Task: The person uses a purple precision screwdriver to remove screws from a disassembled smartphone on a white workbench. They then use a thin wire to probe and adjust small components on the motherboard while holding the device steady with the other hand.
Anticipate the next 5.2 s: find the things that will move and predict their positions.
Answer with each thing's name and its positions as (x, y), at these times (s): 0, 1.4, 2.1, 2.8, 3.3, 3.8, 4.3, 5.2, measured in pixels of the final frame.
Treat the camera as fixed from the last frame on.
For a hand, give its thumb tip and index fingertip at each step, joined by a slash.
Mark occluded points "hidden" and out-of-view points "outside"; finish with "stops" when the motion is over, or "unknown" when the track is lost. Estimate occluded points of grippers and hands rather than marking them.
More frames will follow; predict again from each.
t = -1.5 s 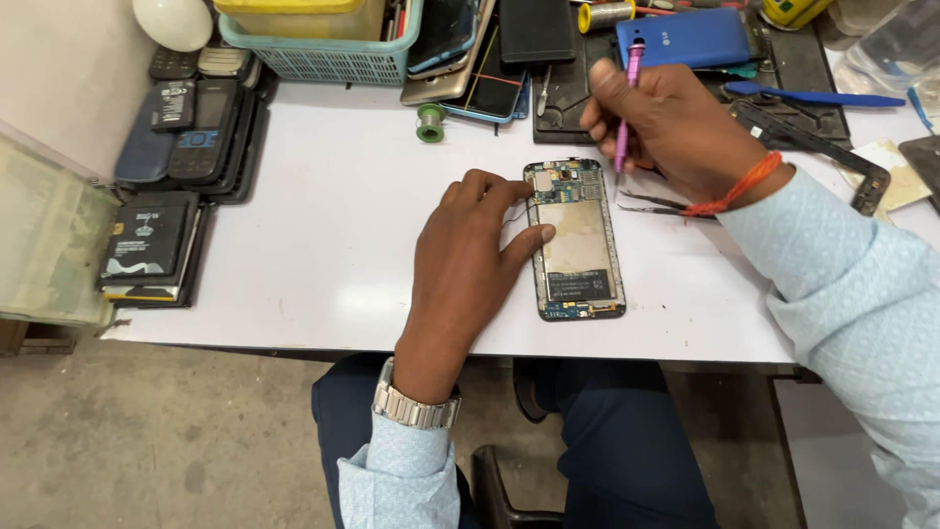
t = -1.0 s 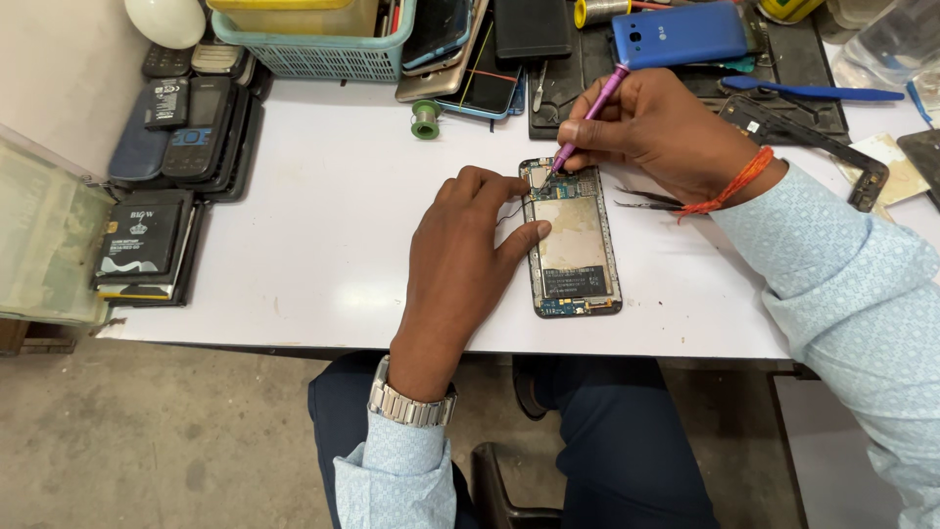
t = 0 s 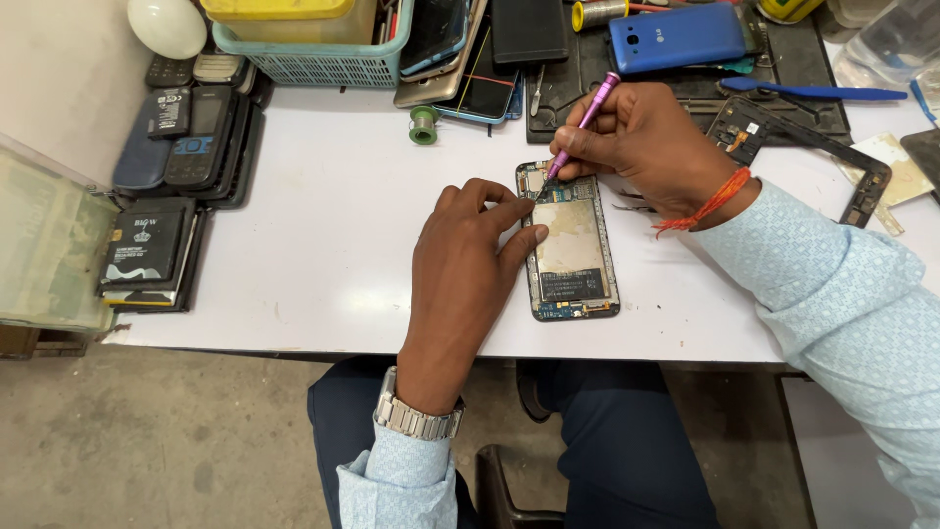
purple precision screwdriver: (579, 131) (579, 134) (560, 154) (581, 130) (573, 130) (563, 130) stops
thin black wire: hidden hidden hidden (501, 223) (507, 215) (513, 206) (516, 219) (484, 150)
left hand: (543, 234)/(528, 206) (543, 230)/(528, 208) (544, 229)/(529, 204) (521, 225)/(507, 211) (502, 206)/(492, 202) (509, 208)/(497, 197) (506, 218)/(497, 210) (468, 153)/(472, 143)
right hand: (561, 137)/(564, 139) (560, 137)/(561, 136) (554, 150)/(548, 154) (582, 128)/(598, 104) (551, 143)/(540, 129) (541, 203)/(524, 187) (545, 217)/(530, 196) (538, 179)/(537, 177)

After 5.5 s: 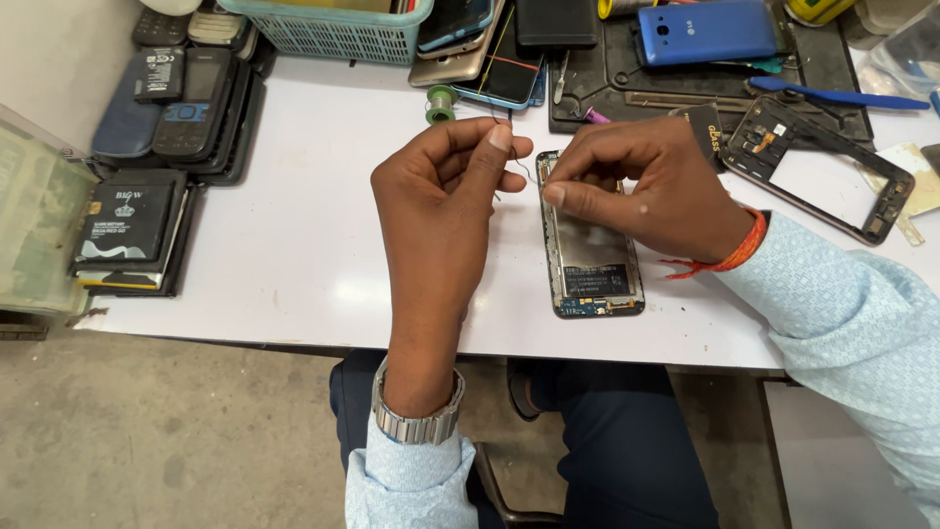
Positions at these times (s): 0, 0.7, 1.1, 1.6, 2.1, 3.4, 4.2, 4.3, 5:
thin black wire: (521, 166) (541, 205) (536, 204) (540, 209) (544, 206) (546, 211) (542, 214) (544, 214) (548, 208)
left hand: (505, 132)/(510, 131) (539, 209)/(541, 220) (527, 222)/(524, 224) (526, 224)/(527, 227) (539, 227)/(534, 229) (537, 242)/(538, 225) (530, 239)/(532, 234) (535, 235)/(535, 231) (536, 216)/(534, 218)
right hand: (556, 195)/(555, 194) (561, 173)/(545, 164) (557, 193)/(543, 178) (563, 191)/(547, 178) (561, 188)/(548, 153) (552, 183)/(545, 138) (556, 190)/(544, 142) (556, 190)/(544, 143) (558, 191)/(547, 152)

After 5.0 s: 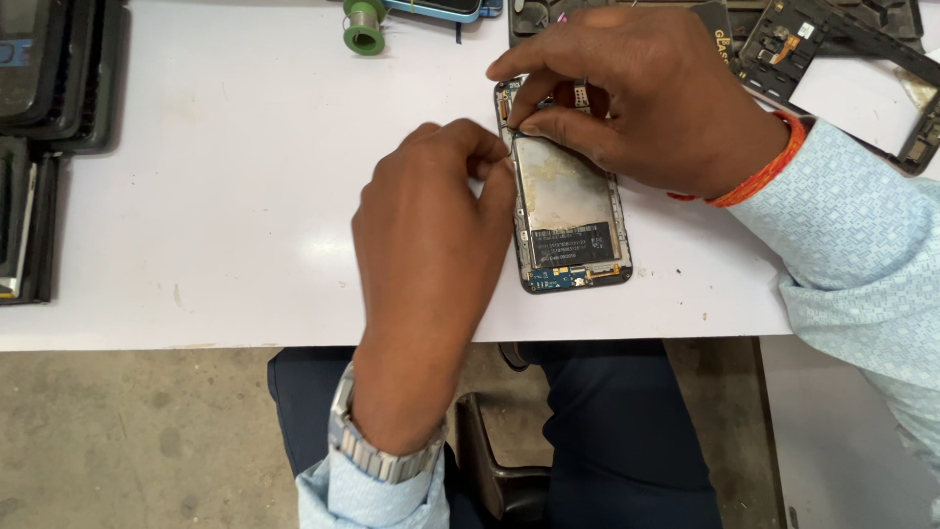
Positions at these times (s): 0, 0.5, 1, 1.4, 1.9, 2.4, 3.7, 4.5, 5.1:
thin black wire: (513, 148) (513, 145) (506, 132) stops
left hand: (497, 160)/(495, 163) (501, 169)/(486, 184) (486, 154)/(485, 164) (481, 146)/(475, 161) (494, 150)/(483, 167) (486, 149)/(476, 174) (499, 142)/(491, 163) stops
right hand: (525, 125)/(505, 71) (532, 127)/(507, 60) (537, 110)/(512, 31) (535, 135)/(506, 64) (537, 135)/(513, 62) (533, 127)/(512, 50) (537, 107)/(524, 52) (533, 122)/(514, 67) (533, 123)/(515, 68)

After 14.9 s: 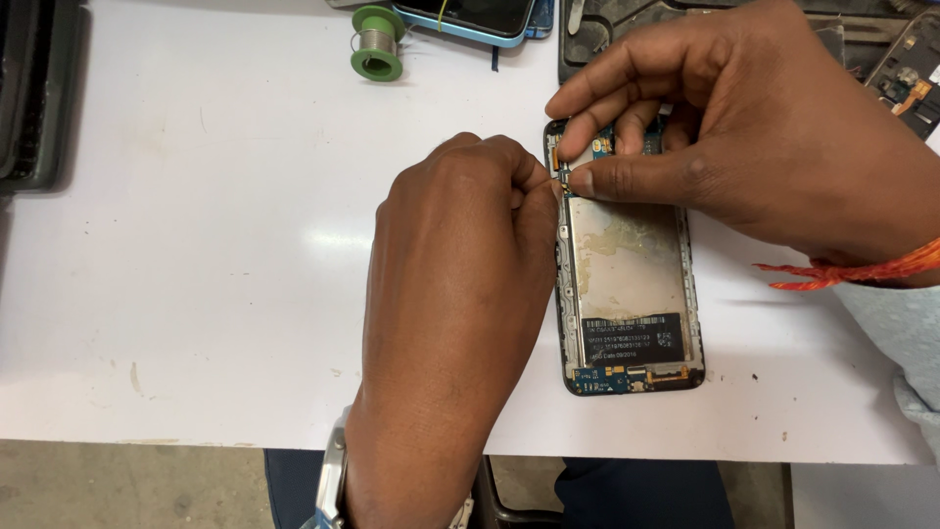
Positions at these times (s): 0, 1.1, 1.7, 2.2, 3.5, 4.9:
thin black wire: (558, 179) (557, 178) (560, 191) (561, 207) (562, 220) (564, 228)
left hand: (549, 184)/(542, 211) (542, 190)/(531, 197) (538, 203)/(526, 206) (538, 229)/(530, 230) (547, 229)/(548, 223) (551, 259)/(551, 243)
right hand: (593, 175)/(572, 113) (588, 175)/(554, 128) (582, 143)/(564, 111) (583, 159)/(567, 123) (575, 194)/(547, 146) (614, 225)/(539, 178)

